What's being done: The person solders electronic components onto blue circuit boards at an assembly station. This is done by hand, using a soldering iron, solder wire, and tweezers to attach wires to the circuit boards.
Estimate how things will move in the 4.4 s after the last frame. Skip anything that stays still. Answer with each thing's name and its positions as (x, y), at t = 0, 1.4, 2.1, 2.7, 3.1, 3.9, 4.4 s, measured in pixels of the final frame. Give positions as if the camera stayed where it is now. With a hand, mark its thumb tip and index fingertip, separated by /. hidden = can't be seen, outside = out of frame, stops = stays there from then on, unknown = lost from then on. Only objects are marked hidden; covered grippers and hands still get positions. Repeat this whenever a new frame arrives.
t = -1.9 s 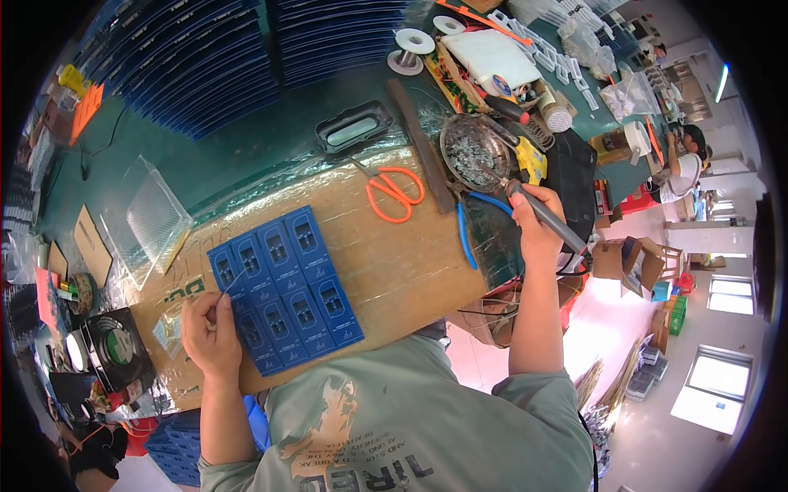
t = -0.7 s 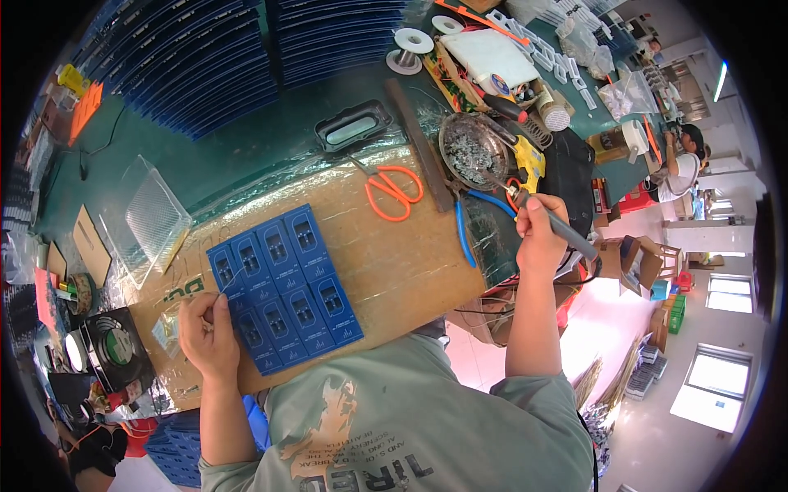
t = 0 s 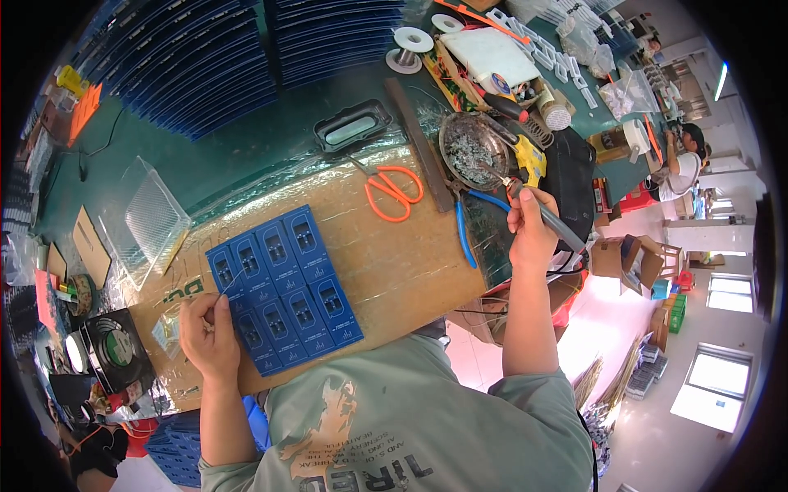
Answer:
grey-handled soldering iron: (532, 203) (496, 227) (526, 207) (537, 218) (495, 217) (407, 239) (401, 244)
thin solder wire: (224, 293) (223, 292) (224, 291) (225, 295) (232, 286) (285, 263) (295, 263)
left hand: (221, 299)/(216, 301) (220, 300)/(215, 301) (220, 299)/(215, 300) (222, 302)/(215, 302) (230, 292)/(222, 288) (280, 273)/(273, 269) (291, 275)/(285, 267)
right hand: (526, 190)/(525, 191) (486, 217)/(495, 205) (515, 194)/(516, 192) (540, 210)/(533, 205) (494, 228)/(493, 200) (380, 243)/(393, 223) (374, 250)/(382, 228)

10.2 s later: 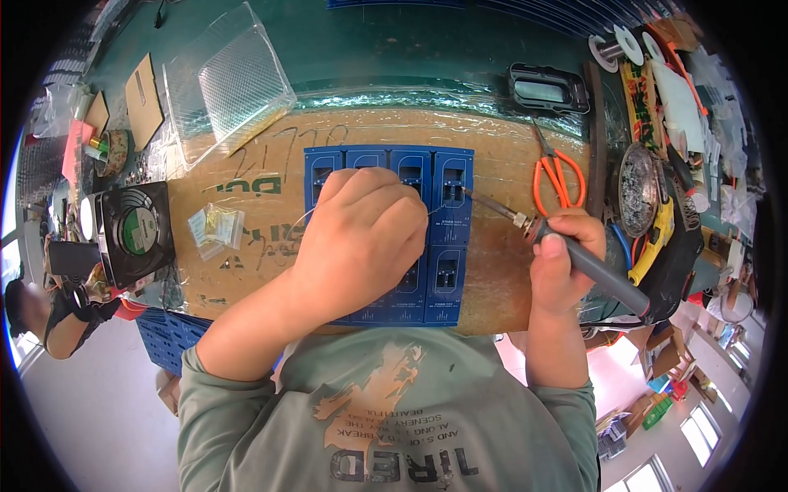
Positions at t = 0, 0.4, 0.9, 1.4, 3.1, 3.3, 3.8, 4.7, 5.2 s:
grey-handled soldering iron: (563, 247) (569, 227) (551, 243) (549, 244) (551, 247) (548, 246) (546, 246) (553, 237) (531, 237)
thin solder wire: (431, 213) (419, 199) (428, 195) (429, 194) (426, 197) (426, 198) (429, 192) (394, 194) (398, 190)
left hand: (411, 221)/(417, 216) (400, 205)/(406, 198) (409, 204)/(415, 197) (411, 202)/(416, 198) (409, 204)/(413, 200) (408, 204)/(412, 201) (411, 202)/(415, 198) (376, 200)/(375, 196) (381, 196)/(380, 192)
right hand: (540, 237)/(553, 223) (553, 207)/(560, 202) (526, 229)/(542, 218) (521, 229)/(537, 220) (524, 233)/(539, 223) (524, 236)/(536, 222) (519, 232)/(534, 221) (531, 222)/(541, 216) (506, 226)/(519, 209)

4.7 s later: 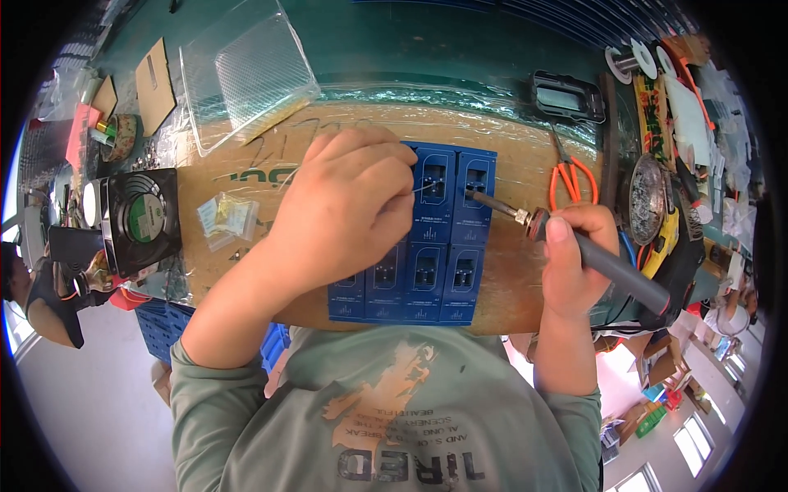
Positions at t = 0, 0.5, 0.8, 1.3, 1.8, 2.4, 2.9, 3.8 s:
grey-handled soldering iron: (569, 241) (548, 240) (543, 239) (543, 238) (539, 242) stops
right hand: (549, 225)/(557, 220) (524, 228)/(537, 212) (517, 227)/(534, 212) (521, 231)/(534, 215) (509, 232)/(528, 216) (518, 237)/(531, 221) stops

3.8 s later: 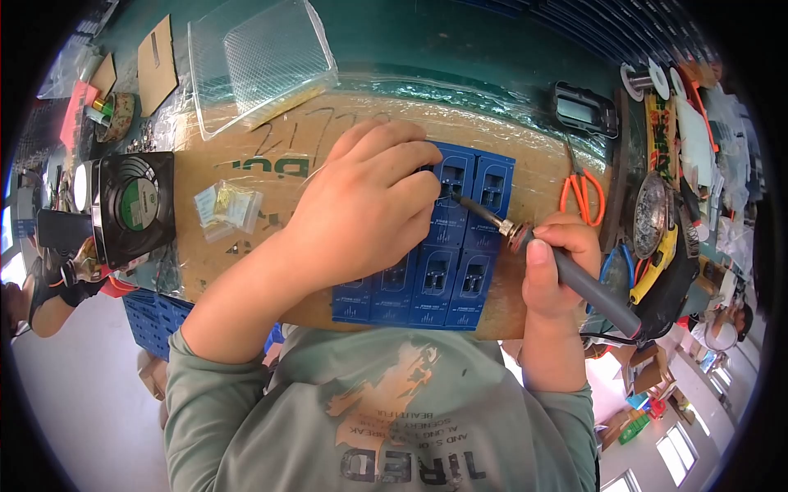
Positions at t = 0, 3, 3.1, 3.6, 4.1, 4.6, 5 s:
grey-handled soldering iron: (550, 258) (543, 251) (543, 251) (552, 254) (577, 233) (533, 227) (527, 229)
thin solder wire: (441, 197) hidden (440, 185) (440, 183) (388, 162) (386, 183) (399, 189)
right hand: (527, 248)/(541, 235) (512, 241)/(532, 226) (512, 241)/(533, 226) (522, 245)/(539, 228) (565, 211)/(565, 209) (503, 216)/(532, 199) (495, 219)/(521, 203)

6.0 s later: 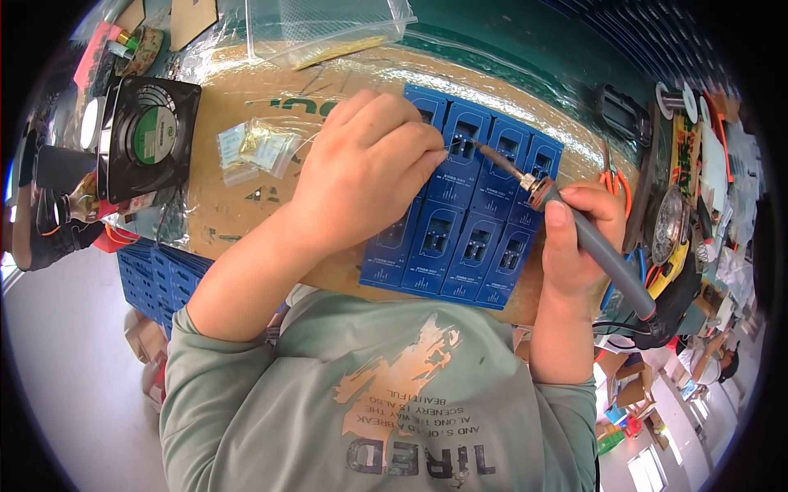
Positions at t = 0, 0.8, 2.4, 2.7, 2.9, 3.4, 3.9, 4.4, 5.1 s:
grey-handled soldering iron: (568, 218) (562, 214) (555, 212) (554, 212) (560, 215) (561, 223) (570, 218) (559, 183) (541, 190)
thin solder wire: (448, 149) (449, 149) (444, 144) (447, 146) (448, 148) (451, 157) (442, 143) (396, 136) (404, 130)
right hand: (540, 208)/(568, 193) (530, 207)/(558, 192) (520, 207)/(551, 188) (520, 206)/(551, 188) (529, 207)/(556, 192) (534, 210)/(558, 199) (543, 208)/(567, 194) (523, 168)/(546, 156) (500, 179)/(528, 163)

